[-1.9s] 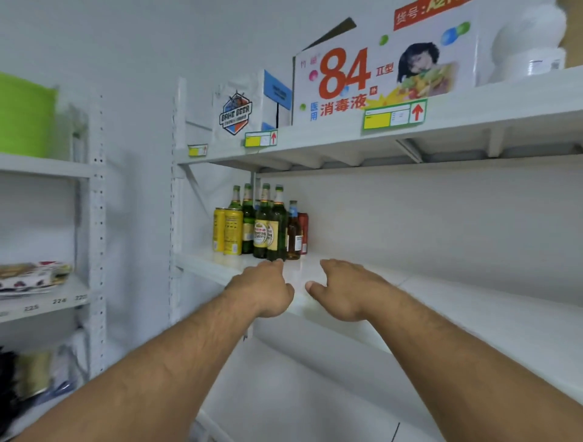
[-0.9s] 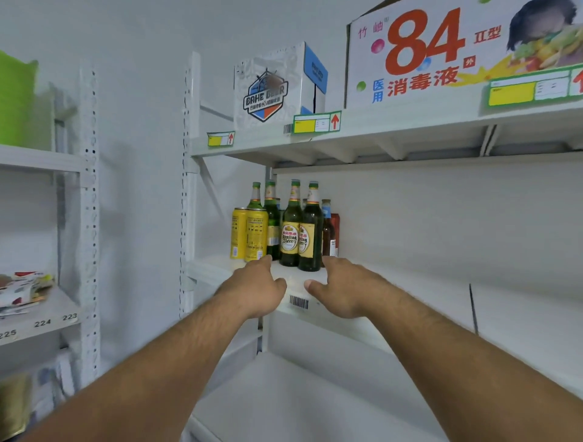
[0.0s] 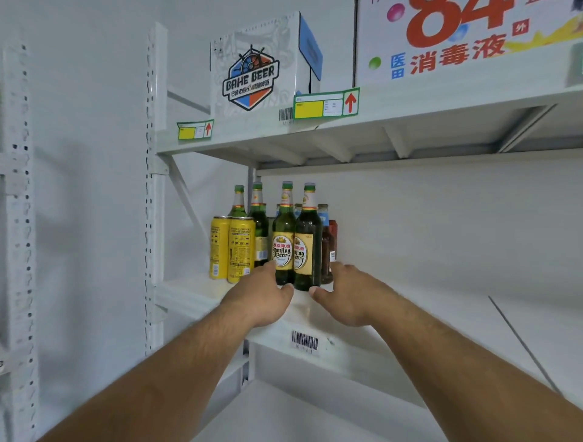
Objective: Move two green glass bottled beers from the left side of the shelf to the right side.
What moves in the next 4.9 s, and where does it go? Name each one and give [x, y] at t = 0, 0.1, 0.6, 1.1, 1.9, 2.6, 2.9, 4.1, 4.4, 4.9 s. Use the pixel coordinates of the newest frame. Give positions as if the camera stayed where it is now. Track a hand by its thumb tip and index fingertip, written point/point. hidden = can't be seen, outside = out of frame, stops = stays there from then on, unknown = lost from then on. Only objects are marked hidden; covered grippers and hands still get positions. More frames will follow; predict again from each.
green glass beer bottle: [284, 240] [284, 240] [284, 240] [285, 241] [286, 241] [321, 242] [377, 248] outside outside outside
green glass beer bottle: [308, 243] [308, 243] [308, 243] [309, 245] [313, 246] [384, 247] [461, 257] outside outside outside
left hand: [293, 281]/[285, 261] [296, 276]/[289, 259] [280, 245]/[274, 233] [292, 242]/[281, 227] [295, 245]/[284, 236] [331, 251]/[323, 236] [394, 259]/[377, 244] outside outside outside
right hand: [309, 287]/[324, 267] [311, 280]/[325, 261] [293, 251]/[310, 241] [289, 239]/[308, 238] [289, 241]/[309, 241] [356, 241]/[378, 243] [427, 251]/[456, 252] outside outside outside

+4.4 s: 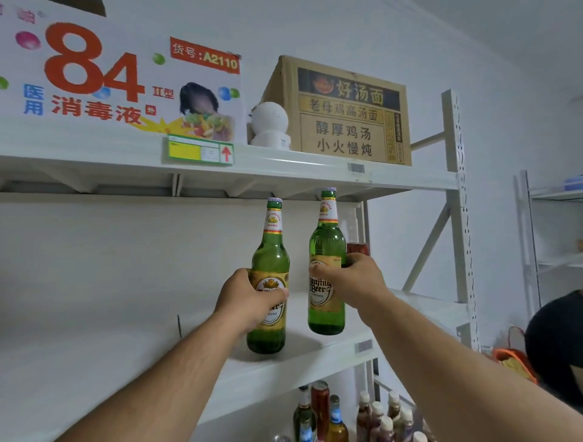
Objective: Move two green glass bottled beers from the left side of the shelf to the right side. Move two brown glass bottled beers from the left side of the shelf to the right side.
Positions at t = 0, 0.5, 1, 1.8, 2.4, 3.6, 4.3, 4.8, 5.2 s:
green glass beer bottle: [270, 283] [316, 269] [308, 256] [307, 258] [306, 258] [304, 258] [321, 258] [321, 258] hidden
green glass beer bottle: [327, 269] [368, 261] [343, 257] [329, 264] [325, 263] [322, 262] [332, 261] [332, 261] hidden
left hand: [288, 292]/[265, 279] [331, 274]/[306, 264] [321, 259]/[303, 253] [311, 263]/[308, 265] [310, 266]/[310, 264] [305, 282]/[302, 268] [273, 283]/[262, 263] [226, 327]/[199, 298] [130, 387]/[82, 351]
right hand: [308, 267]/[323, 265] [355, 263]/[360, 259] [331, 257]/[338, 256] [313, 265]/[321, 264] [310, 265]/[318, 265] [313, 279]/[322, 273] [293, 288]/[294, 276] [250, 314]/[242, 294] [185, 347]/[180, 314]

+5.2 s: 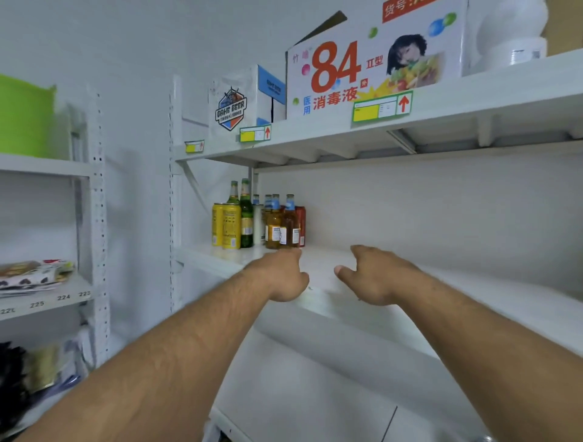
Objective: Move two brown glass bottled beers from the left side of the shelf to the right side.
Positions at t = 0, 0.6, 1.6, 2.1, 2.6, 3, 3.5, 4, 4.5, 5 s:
brown beer bottle with blue neck label: [274, 225] [274, 225] [274, 225] [274, 225] [275, 225] [276, 226] [276, 224] [291, 221] [322, 231] [343, 236]
brown beer bottle with blue neck label: [290, 226] [290, 226] [290, 226] [290, 226] [290, 227] [293, 229] [301, 228] [322, 216] [364, 224] [396, 229]
left hand: [308, 271]/[299, 246] [229, 261]/[228, 243] [262, 235]/[264, 225] [271, 222]/[269, 214] [279, 224]/[275, 218] [281, 231]/[278, 225] [280, 227]/[281, 222] [294, 227]/[296, 221] [325, 235]/[328, 229] [347, 241]/[349, 232]
right hand: [337, 262]/[354, 245] [245, 254]/[269, 239] [273, 237]/[289, 228] [273, 227]/[290, 224] [275, 227]/[286, 226] [274, 229]/[286, 230] [280, 226]/[298, 227] [294, 215]/[316, 215] [329, 222]/[357, 223] [355, 227]/[385, 229]

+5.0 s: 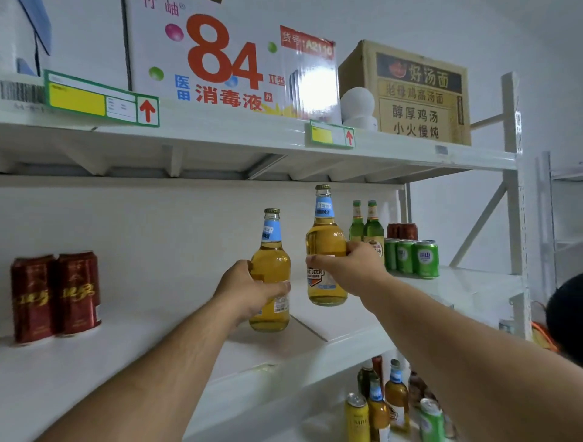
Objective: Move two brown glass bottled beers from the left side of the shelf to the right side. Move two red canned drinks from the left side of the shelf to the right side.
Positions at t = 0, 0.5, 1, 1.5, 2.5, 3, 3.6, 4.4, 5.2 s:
brown beer bottle with blue neck label: [271, 277] [323, 267] [375, 256] [363, 252] [353, 245] [348, 247] [346, 247] [346, 246] [368, 245]
brown beer bottle with blue neck label: [326, 253] [368, 249] [398, 244] [386, 244] [363, 251] [360, 255] [356, 256] [354, 254] [370, 250]
left hand: [290, 280]/[269, 269] [340, 270]/[313, 258] [382, 260]/[358, 252] [370, 257]/[346, 249] [354, 256]/[343, 251] [351, 257]/[347, 256] [342, 266]/[339, 258] [339, 261]/[340, 261] [318, 267]/[303, 250]
right hand: [305, 260]/[325, 256] [353, 255]/[364, 251] [392, 249]/[394, 245] [380, 249]/[383, 245] [359, 253]/[358, 250] [355, 257]/[356, 255] [356, 270]/[358, 264] [357, 269]/[360, 260] [357, 269]/[351, 260]

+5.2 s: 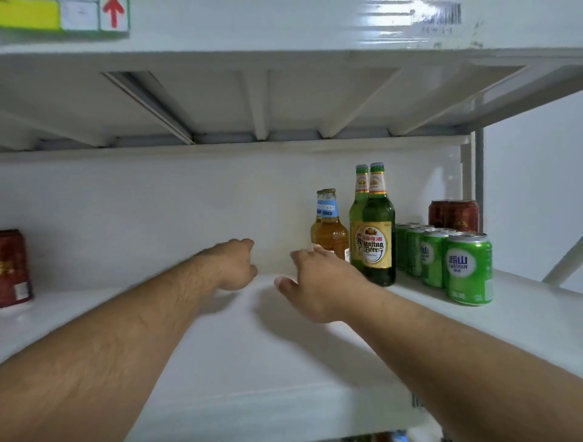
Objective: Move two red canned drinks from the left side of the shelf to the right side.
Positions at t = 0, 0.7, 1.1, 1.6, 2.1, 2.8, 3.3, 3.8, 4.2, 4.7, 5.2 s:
tall red drink can: hidden outside outside outside outside outside outside outside outside outside [47, 283]
tall red drink can: [14, 269] [14, 269] [14, 269] [14, 269] [14, 269] [14, 269] [14, 269] [14, 269] [18, 250] [59, 241] [124, 257]
left hand: [254, 265]/[247, 237] [28, 347]/[11, 305] outside outside outside outside outside outside outside outside/[1, 245] [48, 276]/[53, 253]
right hand: [277, 278]/[295, 259] [111, 323]/[151, 281] outside/[2, 313] outside outside outside outside outside outside outside/[33, 232] [34, 253]/[105, 238]

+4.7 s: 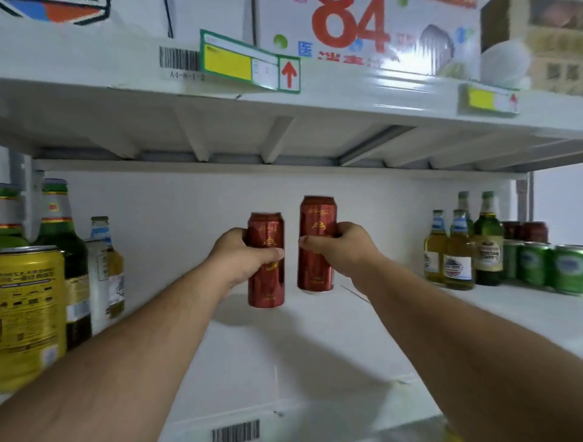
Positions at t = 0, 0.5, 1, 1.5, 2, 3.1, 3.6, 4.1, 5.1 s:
tall red drink can: [266, 260] [363, 275] [405, 272] [489, 262] outside outside outside outside [565, 253]
tall red drink can: [317, 244] [422, 256] [466, 261] [550, 250] outside outside outside outside outside
left hand: [283, 255]/[272, 246] [388, 268]/[364, 252] [432, 267]/[407, 250] [522, 256]/[489, 239] outside outside outside outside outside/[554, 232]
right hand: [300, 241]/[314, 236] [411, 250]/[423, 241] [453, 254]/[463, 244] [557, 245]/[551, 234] outside outside outside outside outside

